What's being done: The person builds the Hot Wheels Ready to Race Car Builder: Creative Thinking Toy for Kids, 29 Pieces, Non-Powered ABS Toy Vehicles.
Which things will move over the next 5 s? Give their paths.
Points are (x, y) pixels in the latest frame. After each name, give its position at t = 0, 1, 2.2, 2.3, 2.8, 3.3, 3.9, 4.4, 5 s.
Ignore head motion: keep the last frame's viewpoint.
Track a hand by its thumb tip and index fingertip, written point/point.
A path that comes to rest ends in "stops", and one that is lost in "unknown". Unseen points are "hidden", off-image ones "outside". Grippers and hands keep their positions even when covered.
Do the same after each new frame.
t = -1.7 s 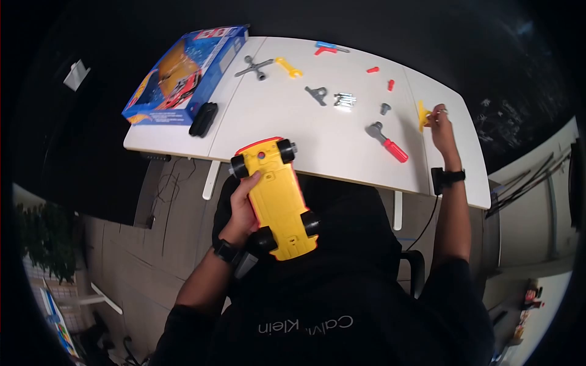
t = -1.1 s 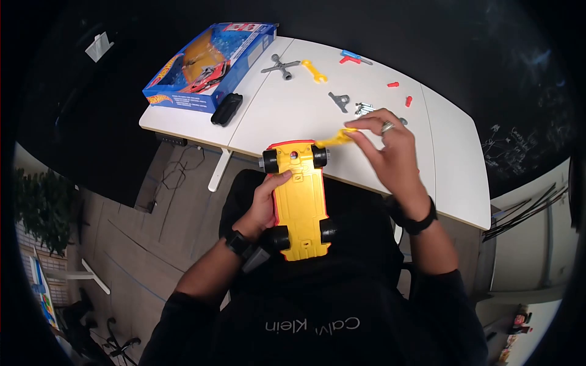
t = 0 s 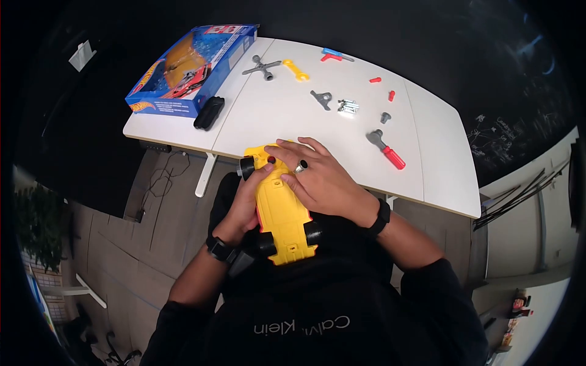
gray plastic screw: (385, 117) (385, 117) (362, 99) (311, 115) (253, 174) (248, 172) (250, 172) (247, 174) (252, 173)
left hand: (268, 163)/(283, 159) (249, 160)/(258, 157) (251, 160)/(253, 153) (253, 161)/(255, 152) (249, 161)/(254, 155) (242, 160)/(249, 157) (246, 161)/(254, 156) (243, 161)/(249, 157) (247, 162)/(254, 159)
right hand: (287, 174)/(284, 172) (282, 191)/(262, 167) (362, 94)/(366, 89) (319, 113)/(320, 105) (266, 175)/(260, 169) (267, 188)/(260, 160) (268, 171)/(260, 161) (264, 172)/(265, 165) (260, 174)/(262, 168)

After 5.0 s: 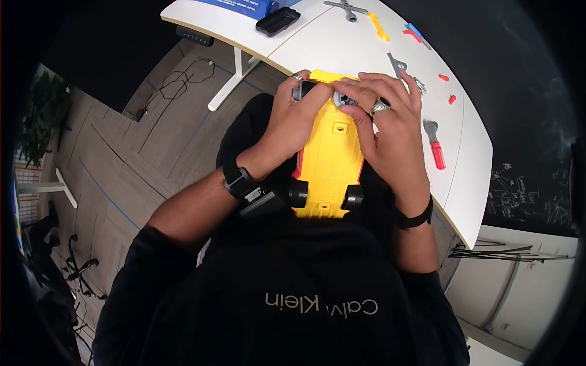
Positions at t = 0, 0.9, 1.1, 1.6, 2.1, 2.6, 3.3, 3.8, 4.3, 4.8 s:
red toy car with yellow underside: (331, 148) (332, 150) (339, 148) (388, 177) (381, 111) (350, 91) (348, 97) (358, 115) (360, 124) (359, 138)
yellow bumper piece: (337, 77) (335, 82) (345, 79) (411, 181) hidden hidden hidden hidden hidden hidden
gray plastic screw: (344, 98) (348, 100) (361, 98) (415, 198) hidden hidden hidden hidden hidden hidden
chrome engine piece: (419, 84) (419, 84) (419, 84) (419, 84) (419, 84) (418, 85) (398, 87) (352, 153) (349, 155) (342, 165)
left hand: (328, 84)/(333, 85) (329, 88)/(326, 90) (341, 85)/(336, 91) (370, 205)/(388, 149) (325, 83)/(366, 91) (325, 67)/(358, 79) (320, 74)/(349, 89) (337, 85)/(368, 100) (337, 89)/(372, 109) (341, 98)/(376, 121)
right hand: (347, 104)/(348, 98) (342, 103)/(357, 107) (348, 106)/(365, 96) (401, 199)/(415, 148) (391, 173)/(398, 180) (427, 82)/(433, 71) (411, 100)/(396, 68) (378, 163)/(348, 136) (376, 165)/(349, 155) (368, 176)/(351, 171)

